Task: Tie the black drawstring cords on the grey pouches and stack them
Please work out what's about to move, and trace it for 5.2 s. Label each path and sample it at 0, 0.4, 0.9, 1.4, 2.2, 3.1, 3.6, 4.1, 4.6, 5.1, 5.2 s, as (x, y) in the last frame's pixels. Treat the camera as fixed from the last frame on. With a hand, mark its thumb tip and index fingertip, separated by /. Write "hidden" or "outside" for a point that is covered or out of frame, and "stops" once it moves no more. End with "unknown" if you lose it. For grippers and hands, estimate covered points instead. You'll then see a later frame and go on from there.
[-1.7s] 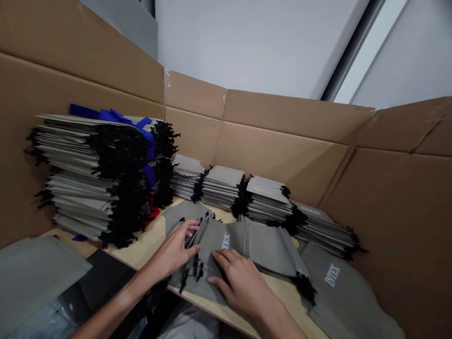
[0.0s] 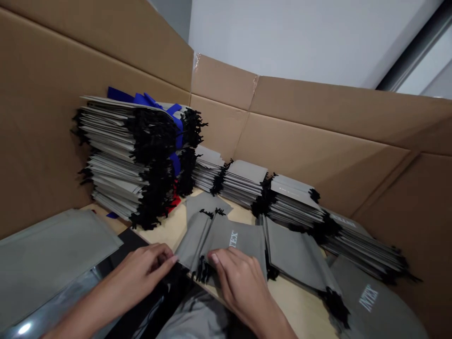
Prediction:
left hand: (175, 256)/(174, 261) (177, 269)/(174, 269) (179, 268)/(168, 281) (177, 276)/(169, 280) (175, 264)/(176, 266) (178, 259)/(176, 271) (176, 261)/(175, 258) (180, 259)/(180, 258) (171, 261)/(176, 263) (175, 263)/(176, 262) (176, 260)/(176, 260)
right hand: (216, 257)/(211, 266) (199, 259)/(193, 254) (197, 268)/(195, 281) unknown

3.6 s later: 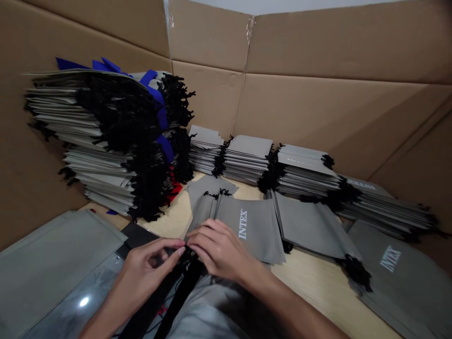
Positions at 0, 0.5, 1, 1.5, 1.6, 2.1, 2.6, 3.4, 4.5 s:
left hand: (182, 250)/(182, 246) (186, 247)/(187, 246) (178, 250)/(183, 251) (181, 252)/(182, 250) (182, 250)/(183, 249) (186, 248)/(186, 248) (190, 249)/(189, 249) (191, 231)/(188, 228) (182, 240)/(187, 235)
right hand: (190, 247)/(187, 245) (192, 246)/(188, 244) (191, 247)/(189, 240) (193, 246)/(192, 245) (194, 246)/(192, 245) (195, 244)/(195, 245) (198, 248)/(195, 248) (196, 239)/(196, 240) (186, 239)/(184, 234)

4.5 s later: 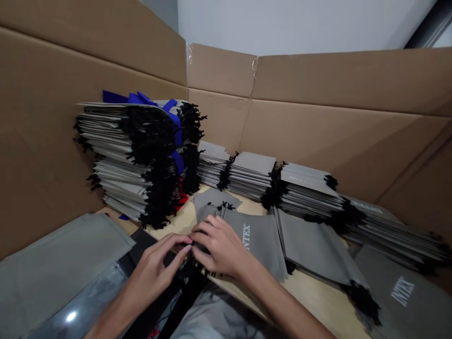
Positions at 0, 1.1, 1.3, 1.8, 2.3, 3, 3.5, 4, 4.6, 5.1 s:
left hand: (188, 248)/(192, 243) (185, 250)/(182, 247) (183, 249)/(177, 255) (189, 254)/(189, 241) (184, 251)/(184, 251) (173, 253)/(181, 251) (177, 255)/(182, 255) (176, 255)/(179, 259) (179, 256)/(173, 265) (184, 256)/(186, 252)
right hand: (191, 247)/(190, 242) (194, 249)/(193, 250) (195, 249)/(193, 250) (192, 251)/(191, 250) (193, 251)/(194, 256) (194, 250)/(195, 255) (194, 250)/(195, 255) (193, 252)/(195, 255) (195, 253)/(196, 256) (191, 252)/(193, 253)

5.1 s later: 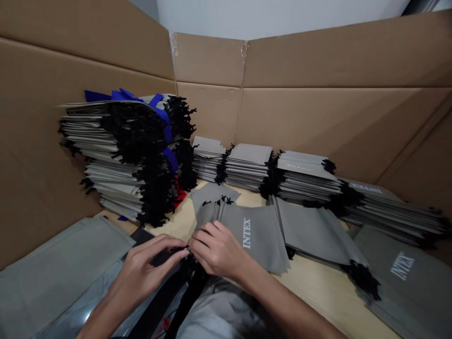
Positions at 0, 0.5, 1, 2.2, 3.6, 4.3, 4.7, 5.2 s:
bunch of grey INTEX drawstring pouches: (241, 238) (240, 239) (240, 240) (235, 233) (228, 211) (244, 221) (236, 232) (232, 239)
left hand: (183, 252)/(184, 248) (178, 254)/(181, 258) (175, 256)/(173, 262) (200, 223)/(190, 212) (208, 209)/(197, 196) (226, 205)/(224, 201) (213, 213)/(213, 205) (201, 263)/(199, 268)
right hand: (190, 248)/(192, 249) (193, 252)/(192, 254) (189, 255)/(190, 257) (228, 262)/(226, 242) (260, 215)/(255, 202) (262, 213)/(257, 209) (249, 224)/(263, 205) (243, 236)/(258, 209)

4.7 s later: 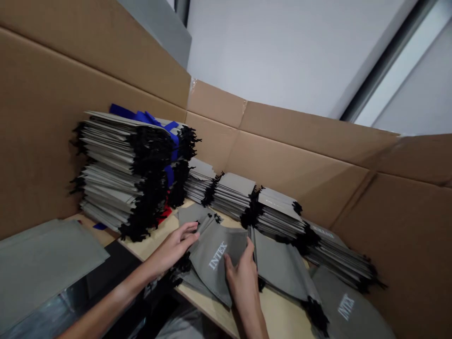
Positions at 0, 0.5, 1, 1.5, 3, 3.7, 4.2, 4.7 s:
left hand: (200, 233)/(200, 226) (178, 286)/(176, 292) (173, 290)/(180, 292) (174, 287)/(176, 286) (175, 277)/(175, 283) (175, 269)/(173, 281) (173, 270)/(174, 280) (176, 274)/(174, 282)
right hand: (229, 251)/(244, 234) (224, 261)/(240, 236) (190, 286)/(183, 288) (191, 287)/(184, 283) (190, 284)/(183, 278) (188, 289)/(182, 282) stops

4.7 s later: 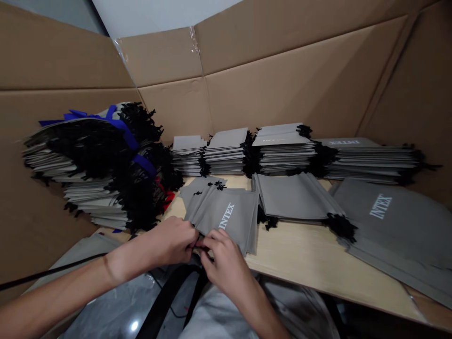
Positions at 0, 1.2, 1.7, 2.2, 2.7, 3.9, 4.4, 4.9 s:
left hand: (187, 245)/(186, 251) (198, 246)/(198, 246) (201, 245)/(200, 246) (199, 248)/(199, 248) (200, 248)/(199, 250) (199, 245)/(200, 241) (188, 244)/(184, 251) (197, 244)/(203, 247)
right hand: (204, 250)/(194, 251) (209, 249)/(209, 224) (210, 248)/(213, 225) (210, 248)/(214, 223) (208, 251)/(210, 230) (206, 247)/(202, 241) (218, 246)/(213, 235) (217, 246)/(210, 240)

